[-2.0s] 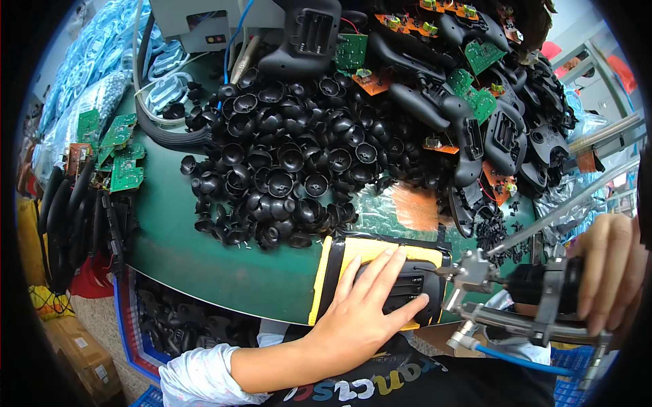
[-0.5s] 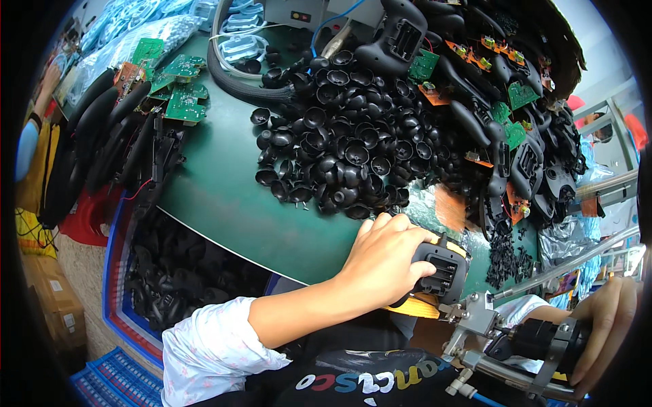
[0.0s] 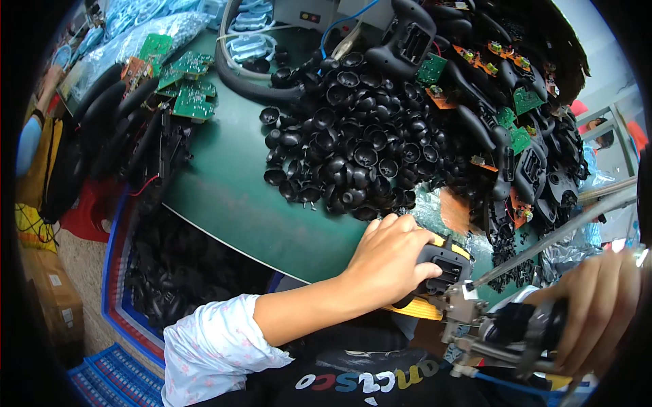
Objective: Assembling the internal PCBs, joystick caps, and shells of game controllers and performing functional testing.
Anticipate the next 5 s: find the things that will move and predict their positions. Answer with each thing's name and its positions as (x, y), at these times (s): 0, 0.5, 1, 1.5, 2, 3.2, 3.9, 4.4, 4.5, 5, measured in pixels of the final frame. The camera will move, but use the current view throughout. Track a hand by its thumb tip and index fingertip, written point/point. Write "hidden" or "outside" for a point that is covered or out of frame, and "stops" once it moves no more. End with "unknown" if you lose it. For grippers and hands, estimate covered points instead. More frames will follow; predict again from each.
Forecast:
pneumatic screwdriver with blue hose: (511, 324) (603, 174) (585, 136) stops
assembled black game controller: (433, 271) (455, 286) (463, 277) (462, 286) (464, 289) (485, 155) stops
black controller back shell: (532, 171) (532, 171) (532, 171) (532, 171) (532, 171) (461, 268) (482, 272) (452, 270) (449, 276) (439, 278)
orange circuit board: (521, 209) (521, 209) (521, 209) (521, 209) (521, 209) (450, 238) (474, 251) (449, 241) (442, 251) (453, 257)
left hand: (430, 272)/(431, 240) (416, 306)/(426, 271) (429, 299)/(433, 268) (423, 300)/(430, 273) (427, 303)/(432, 277) (401, 264)/(415, 238) (457, 253)/(465, 222) (431, 262)/(416, 217) (419, 274)/(397, 227) (417, 275)/(399, 228)

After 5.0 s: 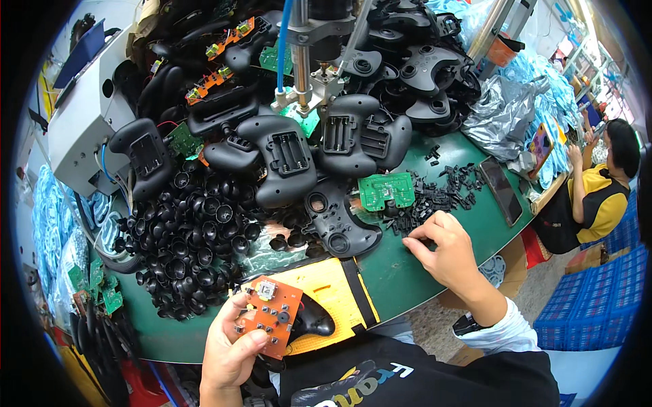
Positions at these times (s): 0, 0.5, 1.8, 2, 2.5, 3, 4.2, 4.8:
orange circuit board: (267, 315) (272, 319) (284, 306) (283, 305) (286, 304) (288, 290) (319, 260) (318, 289)
small black plastic button piece: (411, 242) (399, 250) (329, 303) (327, 303) hidden hidden hidden hidden
left hand: (265, 335)/(254, 289) (274, 335)/(261, 292) (305, 321)/(290, 288) (304, 319)/(284, 286) (297, 320)/(287, 283) (301, 318)/(290, 276) (313, 332)/(299, 316) (286, 340)/(280, 332)
right hand: (411, 243)/(415, 237) (408, 246)/(413, 241) (333, 301)/(333, 294) (333, 304)/(334, 295) (337, 314)/(336, 267) (311, 302)/(290, 253) (343, 267)/(351, 241) (338, 279)/(337, 253)

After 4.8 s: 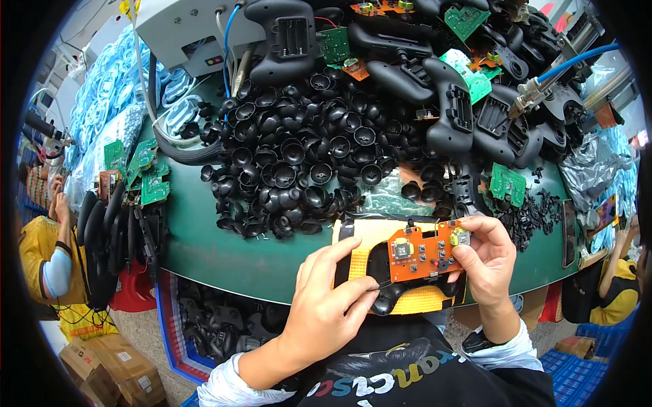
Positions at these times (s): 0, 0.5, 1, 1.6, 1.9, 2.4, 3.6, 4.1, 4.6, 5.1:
black controller back shell: (407, 277) (412, 267) (411, 268) (416, 264) (413, 266) (410, 270) stops
orange circuit board: (428, 251) (415, 261) (410, 263) (415, 262) (410, 264) (407, 267) (413, 264) stops
black joystick cap: hidden hidden hidden hidden hidden hidden (458, 239) (446, 250) stops
black joystick cap: hidden hidden hidden hidden hidden hidden hidden (361, 242) (393, 260) (393, 260)
left hand: (369, 296)/(371, 285) (386, 312)/(392, 289) (388, 312)/(391, 288) (385, 311)/(390, 288) (386, 313)/(391, 288) (385, 316)/(393, 290) (407, 194)/(408, 185) (366, 259)/(372, 237) (393, 280)/(393, 255) (388, 280)/(393, 251)
right hand: (455, 248)/(462, 222) (443, 258)/(448, 238) (437, 270)/(443, 252) (416, 298)/(429, 237) (417, 297)/(422, 258) (418, 297)/(421, 275) (463, 254)/(466, 245) (446, 268)/(449, 256) stops

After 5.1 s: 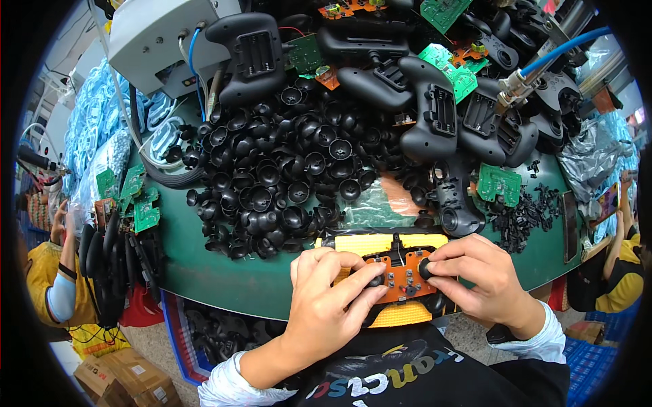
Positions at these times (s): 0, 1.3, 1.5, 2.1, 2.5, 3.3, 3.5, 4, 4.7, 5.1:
black controller back shell: (400, 284) (400, 284) (400, 284) (400, 284) (400, 284) (403, 286) (402, 286) (401, 288) (408, 323) (405, 333)
black controller front shell: (457, 200) (462, 194) (453, 188) (419, 242) (406, 284) (403, 278) (402, 279) (402, 281) (410, 311) (407, 323)
black joystick cap: (427, 268) (442, 271) (442, 271) (442, 271) (442, 271) (433, 269) (432, 269) (430, 272) hidden hidden
left hand: (375, 293)/(377, 266) (338, 290)/(339, 274) (338, 290)/(342, 276) (397, 277)/(385, 222) (384, 318)/(351, 248) (386, 312)/(364, 255) (389, 328)/(379, 263) (386, 326)/(398, 291) (395, 329)/(397, 291) (401, 339)/(401, 310)
right hand: (434, 280)/(437, 269) (461, 229)/(475, 215) (442, 225)/(457, 220) (459, 290)/(502, 183) (434, 305)/(442, 247) (427, 306)/(427, 248) (426, 307)/(426, 249) (422, 309)/(421, 255) (419, 337)/(434, 286) (408, 341)/(414, 324)

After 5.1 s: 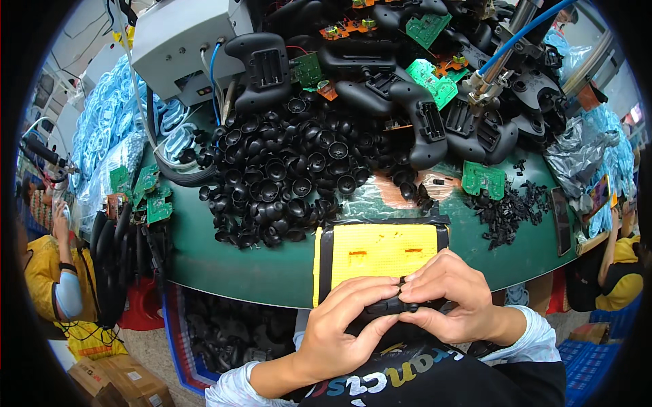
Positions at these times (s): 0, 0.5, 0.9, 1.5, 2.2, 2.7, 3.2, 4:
black controller back shell: (397, 308) (389, 308) (402, 294) (394, 283) (396, 286) (394, 270) (387, 269) (389, 290)
black controller front shell: (397, 296) (389, 295) (402, 281) (393, 269) (396, 271) (395, 262) (387, 261) (388, 277)
black joystick cap: hidden hidden hidden hidden hidden (414, 253) (410, 259) (402, 269)
black joystick cap: hidden hidden hidden hidden hidden hidden (363, 250) (370, 279)
left hand: (394, 318)/(393, 287) (395, 314)/(393, 284) (393, 302)/(386, 275) (383, 287)/(375, 257) (389, 290)/(384, 259) (378, 265)/(364, 231) (360, 304)/(341, 258) (378, 309)/(361, 265)
right hand: (401, 318)/(404, 296) (400, 317)/(403, 287) (419, 299)/(424, 267) (417, 299)/(435, 254) (410, 308)/(424, 242) (401, 295)/(405, 232) (407, 286)/(405, 229) (403, 306)/(407, 252)

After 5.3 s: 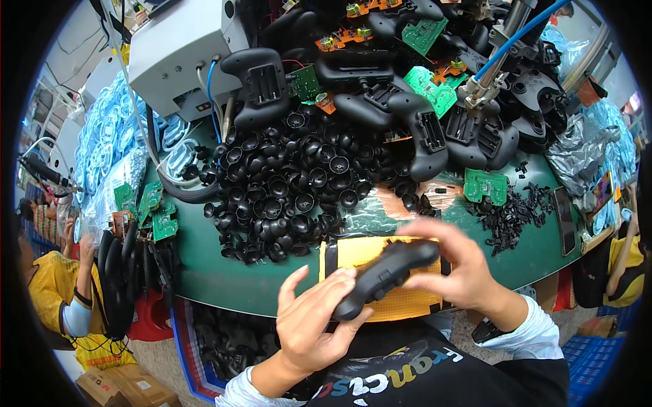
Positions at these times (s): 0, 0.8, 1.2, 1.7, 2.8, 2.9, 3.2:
pneumatic screwdriver with blue hose: (511, 39) (511, 39) (511, 39) (511, 39) (523, 339) (514, 344) (467, 401)
black controller back shell: (388, 280) (376, 314) (378, 303) (395, 277) (401, 277) stops
black controller front shell: (383, 270) (376, 302) (378, 293) (394, 286) hidden hidden hidden
left hand: (364, 310)/(351, 284) (370, 336)/(359, 316) (359, 320)/(347, 300) (380, 334)/(391, 311) (426, 283)/(427, 271) (425, 286)/(421, 274) (422, 290)/(416, 282)
right hand: (413, 278)/(414, 224) (386, 328)/(384, 303) (403, 315)/(398, 287) (463, 290)/(467, 256) unknown

